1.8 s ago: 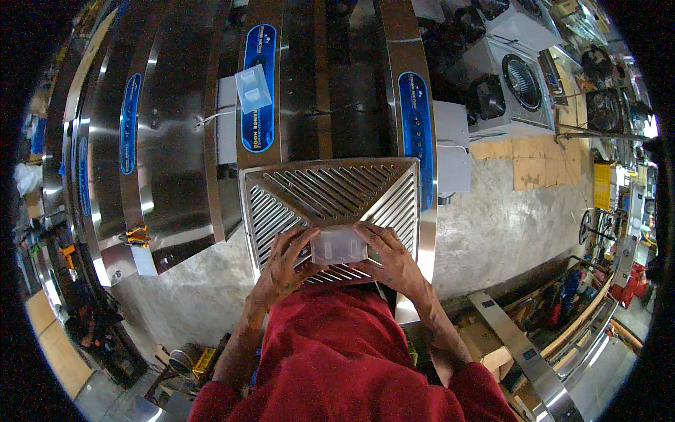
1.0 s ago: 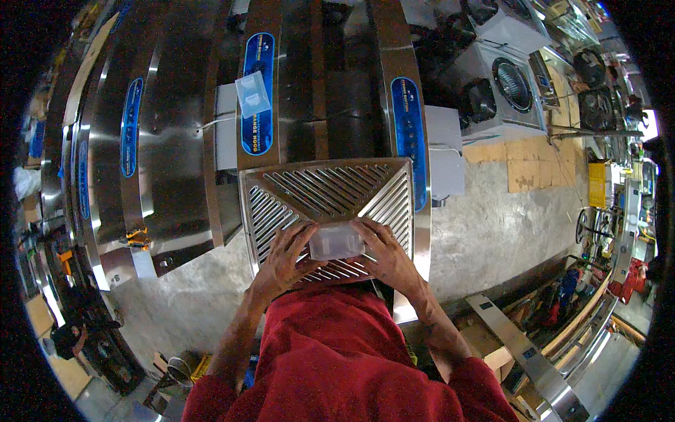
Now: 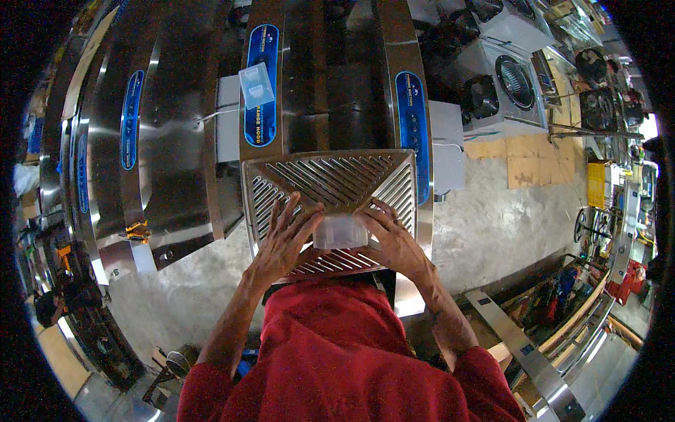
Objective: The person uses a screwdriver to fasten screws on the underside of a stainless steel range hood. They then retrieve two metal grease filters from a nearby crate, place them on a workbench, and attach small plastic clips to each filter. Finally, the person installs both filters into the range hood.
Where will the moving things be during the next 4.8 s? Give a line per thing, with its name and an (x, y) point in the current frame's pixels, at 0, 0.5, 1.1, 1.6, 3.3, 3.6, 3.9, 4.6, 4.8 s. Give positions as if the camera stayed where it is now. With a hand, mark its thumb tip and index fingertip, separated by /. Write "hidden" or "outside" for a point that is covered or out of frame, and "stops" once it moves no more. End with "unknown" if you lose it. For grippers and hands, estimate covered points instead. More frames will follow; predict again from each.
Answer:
slotted steel pyramid grease filter: (332, 213) (332, 213) (331, 214) (337, 218) (133, 159) (132, 153) stops
translucent plastic clip-on grease cup: (341, 230) (340, 229) (339, 224) (339, 232) (114, 155) stops
translucent plastic clip-on grease cup: (256, 85) (256, 85) (256, 85) (256, 85) (256, 85) (261, 74) (265, 64) (341, 243) (341, 236)
left hand: (324, 255)/(320, 213) (326, 249)/(321, 212) (325, 247)/(317, 206) (259, 242)/(241, 211) (178, 301)/(184, 295) (185, 295)/(190, 289) (193, 274)/(193, 265) (301, 245)/(313, 233) (304, 238)/(317, 229)
right hand: (360, 253)/(358, 214) (363, 242)/(358, 212) (358, 242)/(359, 208) (354, 254)/(353, 209) (121, 158)/(117, 124) (241, 81)/(256, 55) (246, 84)/(268, 56) (352, 264)/(349, 242) (364, 239)/(352, 243)

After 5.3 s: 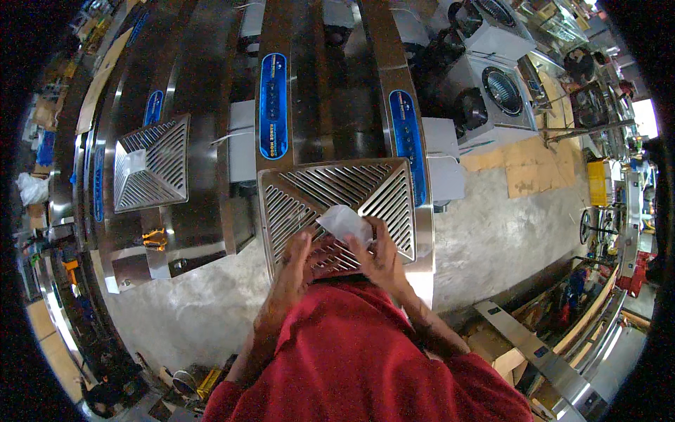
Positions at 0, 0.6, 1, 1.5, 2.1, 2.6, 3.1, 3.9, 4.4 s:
translucent plastic clip-on grease cup: (345, 225) (349, 244) (345, 231) (344, 230) (343, 229) (343, 230) (343, 226) (343, 221) (337, 219)
left hand: (312, 242)/(317, 227) (334, 248)/(322, 218) (337, 250)/(324, 211) (335, 247)/(321, 211) (335, 246)/(321, 210) (340, 249)/(323, 213) (338, 246)/(323, 210) (336, 238)/(324, 203) (307, 238)/(293, 205)
right hand: (349, 243)/(359, 221) (354, 266)/(358, 227) (349, 250)/(357, 213) (353, 250)/(361, 210) (354, 247)/(362, 210) (357, 245)/(361, 209) (359, 240)/(360, 207) (361, 238)/(361, 202) (345, 236)/(339, 203)

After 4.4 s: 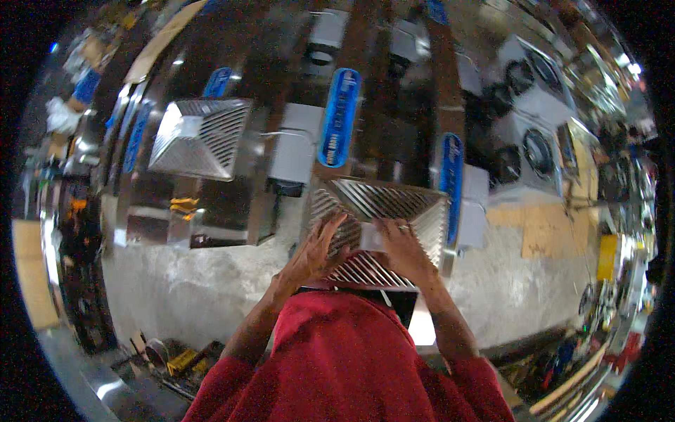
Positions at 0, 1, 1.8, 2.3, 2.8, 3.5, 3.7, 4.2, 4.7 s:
slotted steel pyramid grease filter: (200, 137) (216, 134) outside hidden outside outside outside outside outside
slotted steel pyramid grease filter: (374, 232) (321, 387) outside hidden hidden hidden hidden outside outside
translucent plastic clip-on grease cup: (189, 128) (205, 123) outside hidden outside outside outside outside outside
translucent plastic clip-on grease cup: (372, 236) (326, 406) hidden hidden hidden hidden hidden outside outside
left hand: (346, 246)/(342, 213) (208, 115)/(199, 93) outside unknown
right hand: (376, 254)/(379, 223) (309, 398)/(349, 409) unknown

